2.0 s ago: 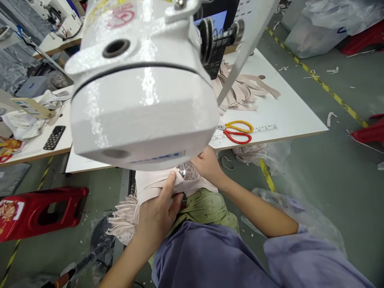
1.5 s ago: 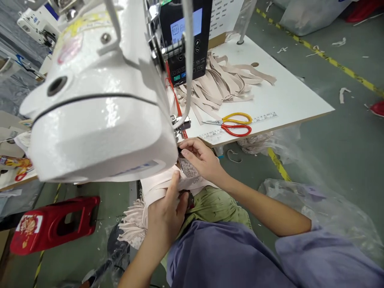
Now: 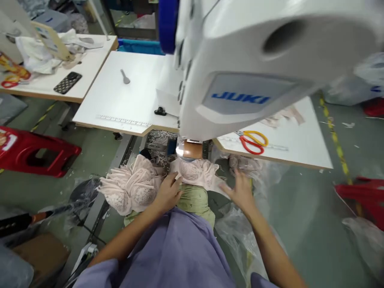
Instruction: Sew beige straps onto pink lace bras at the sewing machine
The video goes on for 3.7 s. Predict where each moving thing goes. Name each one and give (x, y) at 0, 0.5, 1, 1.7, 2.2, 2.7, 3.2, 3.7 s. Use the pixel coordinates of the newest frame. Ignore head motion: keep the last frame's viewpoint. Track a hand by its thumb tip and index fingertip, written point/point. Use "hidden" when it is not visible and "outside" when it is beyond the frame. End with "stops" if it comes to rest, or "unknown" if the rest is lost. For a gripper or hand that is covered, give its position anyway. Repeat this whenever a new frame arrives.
pink lace bra: (198, 173) (186, 167) (223, 159) (223, 159) (223, 159) (223, 159) hidden hidden
pink lace bra: (142, 192) (130, 200) (217, 223) (207, 194) (198, 208) (204, 196) (200, 168) (196, 167)
beige strap: hidden hidden hidden (258, 102) (214, 176) (211, 179) (197, 147) (198, 148)
left hand: (177, 188)/(179, 178) (115, 208)/(111, 221) (203, 183)/(197, 186) (197, 173)/(198, 165) (204, 176)/(201, 195) (216, 182)/(218, 194) (185, 153)/(189, 146) (184, 154)/(188, 143)
right hand: (221, 180)/(232, 168) (184, 180)/(190, 161) (217, 221)/(224, 224) (255, 95)/(248, 111) (226, 153)/(218, 159) (218, 174)/(203, 182) (204, 134)/(205, 136) (200, 128)/(202, 128)

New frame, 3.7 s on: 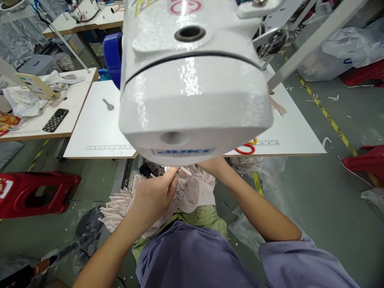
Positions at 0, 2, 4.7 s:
left hand: (174, 179)/(177, 165) (175, 177)/(181, 173) (169, 174)/(175, 168)

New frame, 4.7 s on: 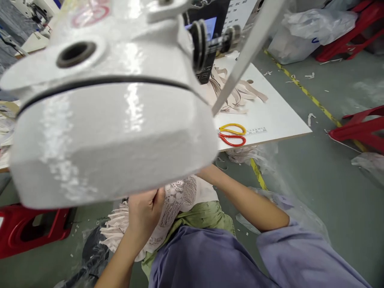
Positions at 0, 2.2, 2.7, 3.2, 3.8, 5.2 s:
pink lace bra: (179, 198) (169, 226) (227, 245) (184, 195) (189, 206) (181, 206)
beige strap: hidden (201, 248) (260, 188) (229, 201) (192, 216) (183, 218)
left hand: (161, 186)/(166, 178) (163, 206)/(164, 215) (208, 250)/(200, 259) (149, 191)/(147, 187) (185, 216)/(186, 217) (178, 212)/(179, 213)

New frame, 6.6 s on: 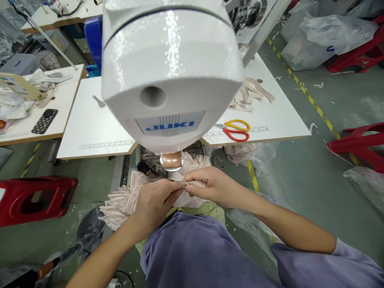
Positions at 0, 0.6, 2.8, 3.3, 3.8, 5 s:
pink lace bra: (187, 192) (187, 191) (186, 174) (187, 173) (183, 174) (174, 195)
beige strap: (192, 184) (190, 180) hidden hidden hidden (154, 175)
left hand: (180, 189)/(182, 188) (178, 180)/(174, 187) (163, 168)/(170, 163) (162, 169)/(168, 162) (160, 166)/(159, 164) (157, 178)/(162, 180)
right hand: (186, 187)/(186, 193) (183, 179)/(182, 182) (179, 149)/(172, 147) (181, 151)/(172, 145) (184, 154)/(182, 142) (165, 192)/(164, 190)

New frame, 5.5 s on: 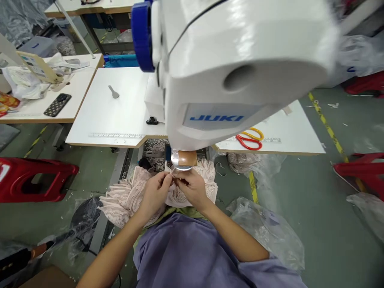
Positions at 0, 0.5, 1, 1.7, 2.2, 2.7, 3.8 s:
pink lace bra: (187, 194) (195, 194) (189, 199) (183, 197) (182, 197) (183, 193) (203, 199)
beige strap: (174, 176) (174, 182) (171, 187) (173, 180) (174, 179) (171, 181) (204, 164)
red and yellow scissors: (248, 139) (239, 137) (252, 158) (198, 194) (195, 196) (205, 198) (244, 128)
left hand: (172, 175)/(174, 181) (173, 174)/(173, 183) (173, 175)/(176, 182) (173, 179)/(176, 186) (177, 174)/(177, 182) (172, 170)/(174, 178) (193, 171)/(189, 188)
right hand: (173, 179)/(170, 179) (245, 136)/(241, 126) (253, 161)/(254, 157) (199, 196)/(193, 186) (196, 200)/(191, 185) (206, 198)/(199, 188) (202, 167)/(198, 174)

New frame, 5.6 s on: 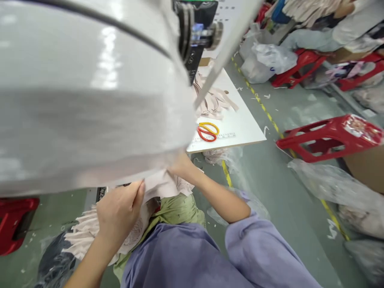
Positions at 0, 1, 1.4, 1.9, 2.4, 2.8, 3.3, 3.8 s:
pink lace bra: (161, 189) (165, 185) (163, 187) (165, 218) (162, 223) (178, 237) (180, 231) (178, 225)
beige strap: hidden hidden hidden (182, 212) (181, 225) (138, 234) hidden hidden
left hand: (142, 183)/(143, 177) (152, 184)/(152, 177) (143, 188)/(145, 178) (167, 220)/(165, 209) (155, 214)/(155, 214) (135, 271)/(137, 275) (187, 215)/(180, 224) (173, 206)/(168, 216)
right hand: (151, 151)/(153, 153) (158, 150)/(160, 151) (159, 152)/(160, 153) (168, 231)/(165, 231) (169, 238)/(163, 243) (202, 205)/(198, 208) (171, 164)/(175, 164) (177, 122)/(180, 120)

